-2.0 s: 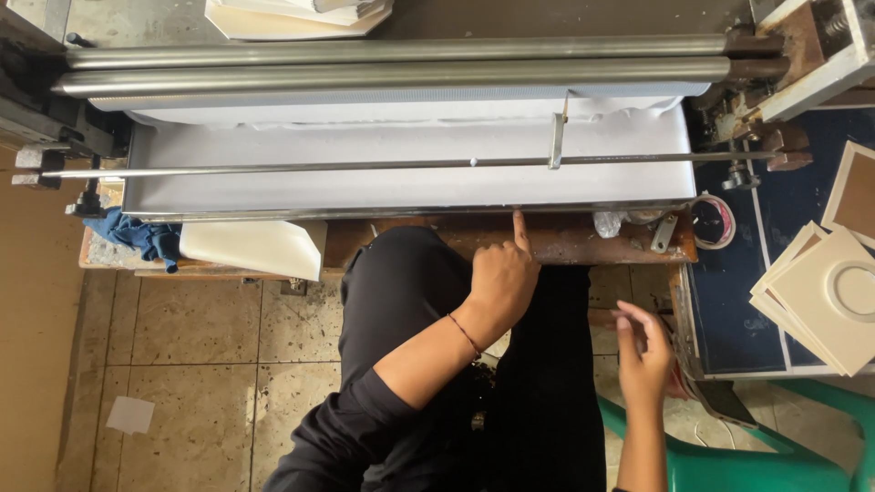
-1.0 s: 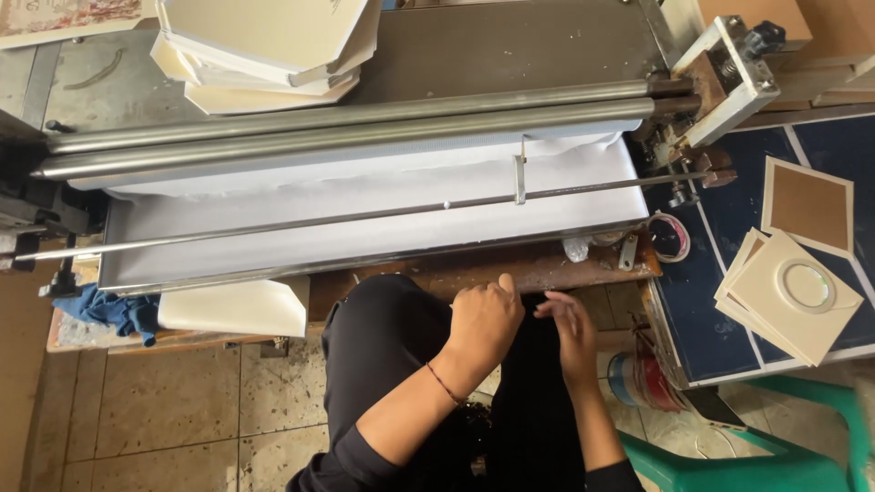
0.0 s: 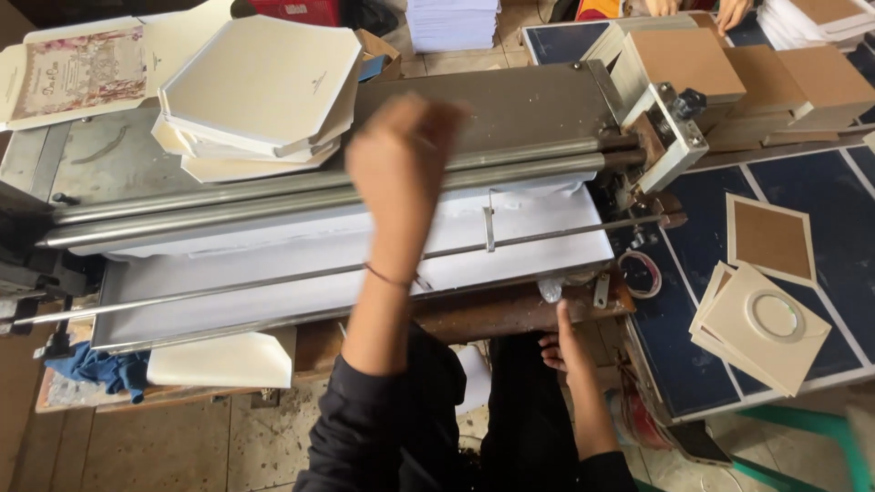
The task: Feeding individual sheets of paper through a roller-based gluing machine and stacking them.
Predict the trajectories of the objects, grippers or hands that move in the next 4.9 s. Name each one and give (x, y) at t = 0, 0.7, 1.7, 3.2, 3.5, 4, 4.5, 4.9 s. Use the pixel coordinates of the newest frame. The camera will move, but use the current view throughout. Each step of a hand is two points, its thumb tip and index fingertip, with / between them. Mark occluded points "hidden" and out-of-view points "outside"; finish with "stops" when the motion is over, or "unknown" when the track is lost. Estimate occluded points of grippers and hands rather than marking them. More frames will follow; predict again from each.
cream octagonal paper sheet with white back: (262, 82) (262, 82) (257, 65) (463, 94) (461, 123) (470, 185) (516, 192) (728, 95)
left hand: (450, 115)/(447, 130) (359, 94)/(311, 75) (293, 91)/(305, 96) (497, 120)/(464, 131) (467, 105)/(440, 105) (333, 106)/(298, 82) (308, 83)/(302, 83) (294, 77)/(303, 77)
right hand: (564, 302)/(539, 333) (563, 333)/(552, 340) (573, 332)/(533, 341) (604, 323)/(569, 322) (583, 285)/(575, 268) (539, 238)/(530, 231) (647, 260)/(653, 257) (842, 197)/(836, 181)

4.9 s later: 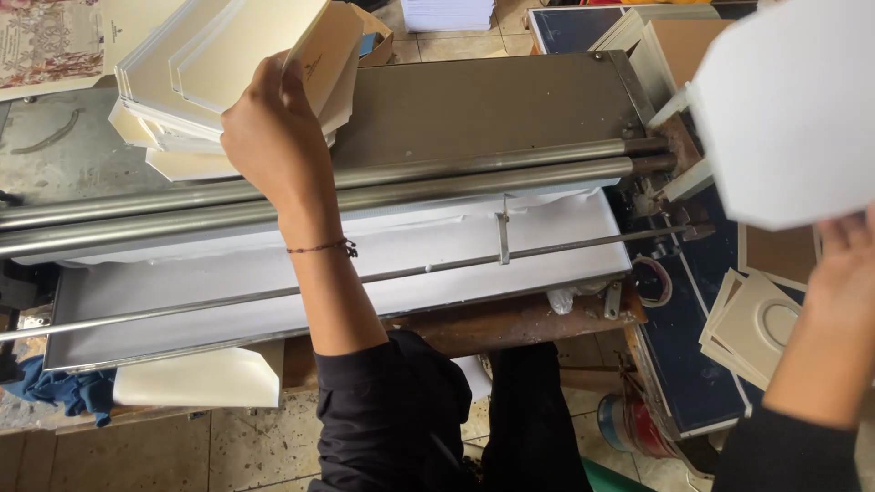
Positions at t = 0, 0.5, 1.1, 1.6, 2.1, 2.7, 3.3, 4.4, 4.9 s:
cream octagonal paper sheet with white back: (800, 109) (729, 54) (758, 71) (758, 71) (758, 71) (758, 71) (758, 71) hidden hidden
cream octagonal paper sheet with white back: (253, 48) (292, 37) (326, 48) (326, 41) (471, 138) (496, 134) (491, 135) (494, 132) (506, 138)
left hand: (285, 66)/(295, 65) (327, 88)/(317, 75) (355, 101)/(331, 76) (342, 72)/(353, 12) (507, 192)/(528, 138) (529, 204)/(544, 144) (534, 220)/(538, 137) (532, 221)/(538, 137) (543, 235)/(552, 146)
right hand: outside (799, 108)/(797, 107) (700, 324)/(710, 313) (682, 321)/(681, 312) stops

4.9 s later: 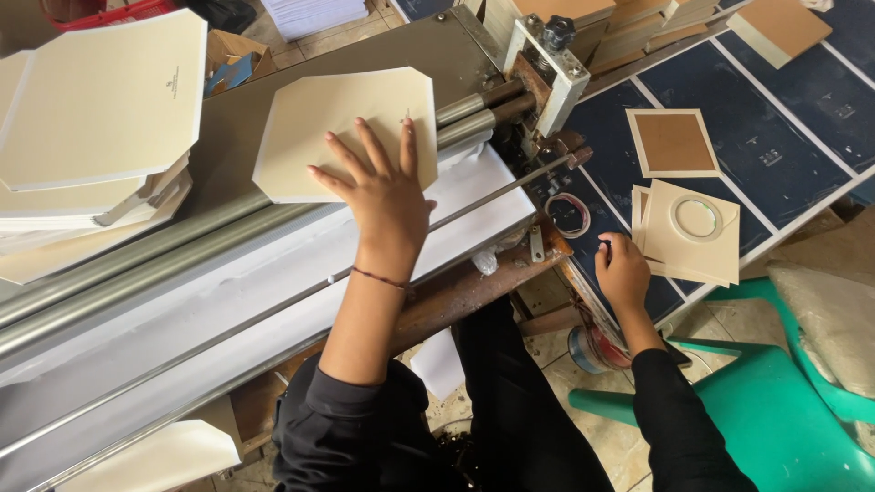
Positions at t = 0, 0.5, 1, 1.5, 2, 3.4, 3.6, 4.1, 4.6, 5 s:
cream octagonal paper sheet with white back: (346, 134) (384, 131) (363, 139) (294, 120) (298, 104) (350, 182) (355, 214) (423, 205) (498, 72) outside
cream octagonal paper sheet with white back: (103, 100) (103, 100) (103, 100) (103, 100) (103, 100) (103, 100) (103, 100) (88, 116) (137, 78) (277, 61)
left hand: (432, 211)/(408, 125) (485, 216)/(447, 139) (470, 201)/(430, 144) (386, 126)/(357, 126) (382, 117)/(352, 128) (196, 118)/(163, 97) (196, 141)/(165, 128) (132, 126)/(133, 113) (169, 84)/(165, 56) (306, 108)/(309, 101)
right hand: (604, 245)/(603, 239) (604, 245)/(602, 239) (603, 246)/(602, 240) (603, 244)/(602, 238) (607, 246)/(600, 240) (442, 232)/(439, 211) (446, 241)/(438, 244) (569, 191)/(564, 198) unknown

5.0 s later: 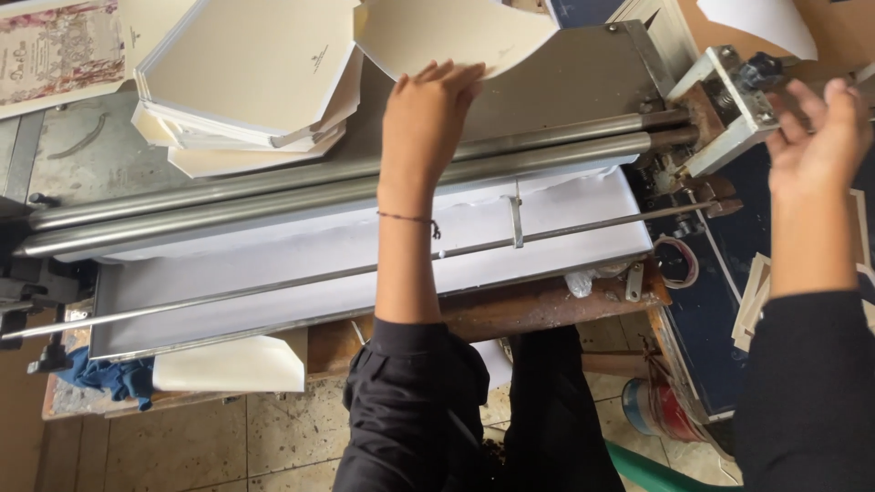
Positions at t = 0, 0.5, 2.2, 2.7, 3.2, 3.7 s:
cream octagonal paper sheet with white back: (455, 34) (491, 77) hidden (769, 36) (728, 55) (728, 55)
cream octagonal paper sheet with white back: (246, 61) (246, 61) (256, 79) (249, 80) (371, 80) (465, 80)
left hand: (473, 86)/(478, 79) (510, 98)/(459, 135) (331, 94)/(301, 74) (282, 67)/(294, 106) (378, 57)/(385, 75) (485, 100)/(469, 121)
right hand: (837, 83)/(838, 80) (741, 184)/(775, 144) unknown

